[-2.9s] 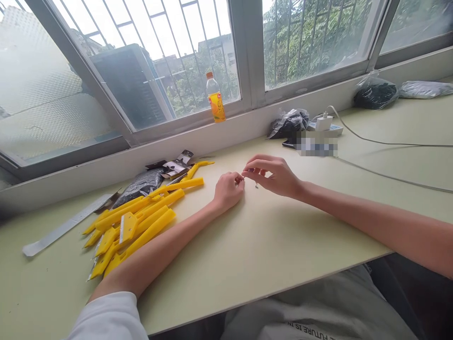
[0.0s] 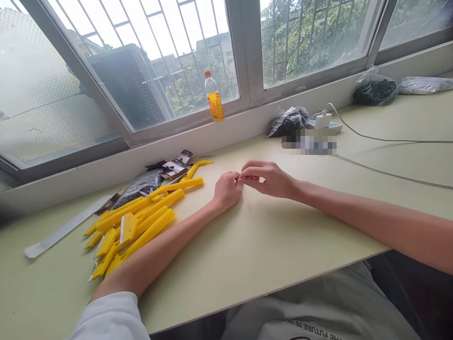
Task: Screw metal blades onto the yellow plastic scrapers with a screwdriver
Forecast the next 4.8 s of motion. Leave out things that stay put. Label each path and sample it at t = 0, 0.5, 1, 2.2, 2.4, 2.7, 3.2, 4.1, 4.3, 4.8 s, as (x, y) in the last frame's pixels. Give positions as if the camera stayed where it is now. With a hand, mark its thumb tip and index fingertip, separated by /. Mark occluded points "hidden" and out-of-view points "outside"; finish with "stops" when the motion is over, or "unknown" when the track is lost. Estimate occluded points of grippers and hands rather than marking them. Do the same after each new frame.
left hand: (239, 181)/(243, 184) (238, 185)/(245, 184) (240, 182)/(244, 186) (252, 178)/(246, 171) (254, 178)/(248, 171) (255, 178)/(252, 174) (260, 187)/(264, 181) (250, 181)/(239, 180) (251, 182)/(240, 182) (253, 181)/(247, 180)
right hand: (244, 182)/(241, 184) (242, 186)/(240, 187) (243, 187)/(248, 191) (259, 170)/(260, 179) (256, 180)/(255, 187) (256, 180)/(254, 186) (263, 165)/(260, 169) (254, 181)/(246, 185) stops

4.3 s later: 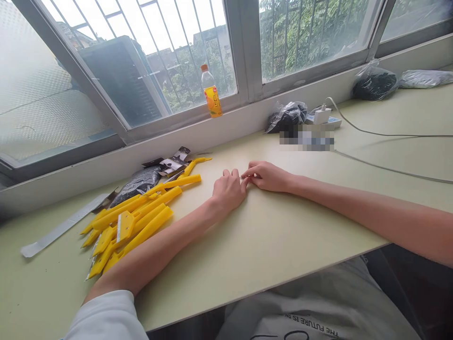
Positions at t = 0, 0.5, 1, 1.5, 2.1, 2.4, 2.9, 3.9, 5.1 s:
thin metal screwdriver: hidden hidden hidden (245, 170) (242, 175) (236, 181) (236, 180) (232, 194) (234, 196)
left hand: (249, 179)/(238, 179) (250, 178)/(245, 177) (256, 185)/(243, 177) (251, 181)/(248, 179) (233, 166)/(236, 170) (227, 161)/(231, 166) stops
right hand: (252, 178)/(245, 184) (252, 181)/(245, 184) (253, 171)/(247, 172) (253, 172)/(248, 173) (250, 177)/(242, 178) (243, 185)/(238, 188) (243, 183)/(237, 184) (240, 194)/(238, 194) (247, 199)/(261, 196)

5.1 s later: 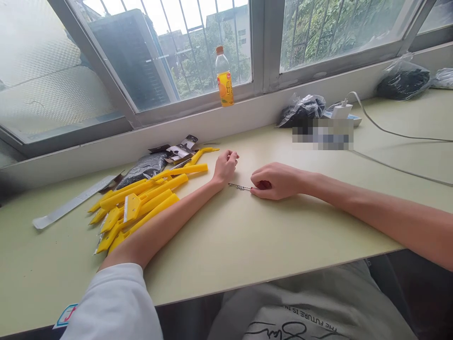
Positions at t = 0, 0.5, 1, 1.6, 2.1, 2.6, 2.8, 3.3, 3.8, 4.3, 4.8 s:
thin metal screwdriver: (242, 187) (245, 181) (247, 184) (246, 183) (248, 180) (255, 156) (259, 161) (260, 158) stops
left hand: (237, 151)/(237, 159) (237, 152)/(238, 159) (236, 152)/(237, 159) (239, 153)/(240, 160) (243, 153)/(245, 166) (246, 155)/(249, 164) (262, 168)/(266, 172) (265, 166)/(272, 177) (284, 186)/(274, 167) (261, 171)/(255, 161) (255, 168)/(254, 161)
right hand: (255, 192)/(270, 190) (254, 187)/(272, 185) (257, 190)/(274, 186) (256, 190)/(271, 187) (256, 186)/(271, 185) (261, 166)/(273, 171) (264, 166)/(274, 171) (264, 167)/(274, 172) (263, 164)/(274, 170) stops

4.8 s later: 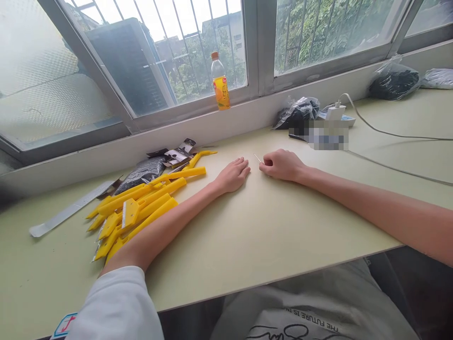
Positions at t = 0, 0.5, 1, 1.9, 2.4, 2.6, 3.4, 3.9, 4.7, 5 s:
left hand: (252, 170)/(251, 163) (255, 172)/(259, 166) (257, 173)/(263, 168) (253, 173)/(256, 165) (251, 171)/(253, 164) (253, 171)/(257, 165) (257, 175)/(261, 168) (251, 171)/(255, 165) (253, 172)/(258, 166) (255, 174)/(260, 167)

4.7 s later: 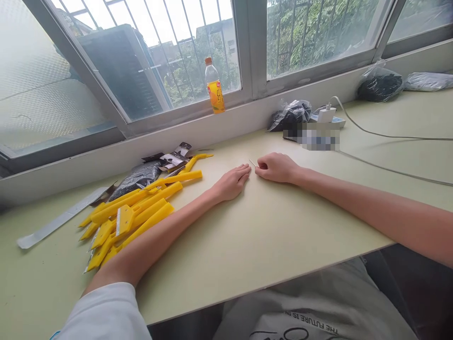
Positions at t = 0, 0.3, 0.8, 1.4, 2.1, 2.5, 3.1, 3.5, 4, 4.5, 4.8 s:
left hand: (249, 175)/(254, 169) (251, 176)/(256, 170) (251, 177)/(257, 170) (249, 175)/(254, 170) (248, 174)/(253, 172) (245, 173)/(245, 173) (243, 172)/(245, 175) (242, 172)/(243, 175) (239, 169)/(241, 172) (243, 171)/(243, 173) (243, 170)/(243, 172)

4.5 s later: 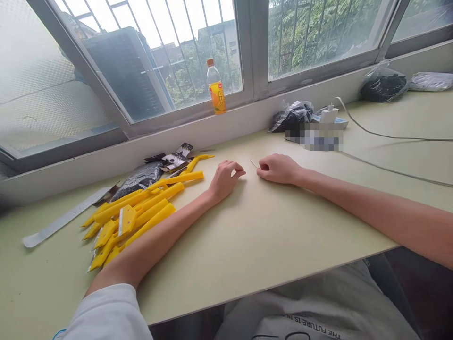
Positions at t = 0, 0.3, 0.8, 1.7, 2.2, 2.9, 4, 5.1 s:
left hand: (245, 172)/(245, 174) (245, 171)/(245, 173) (240, 170)/(244, 170) (233, 175)/(238, 175) (232, 176)/(236, 176) (234, 175)/(239, 177) (229, 175)/(233, 174) (232, 177)/(237, 177)

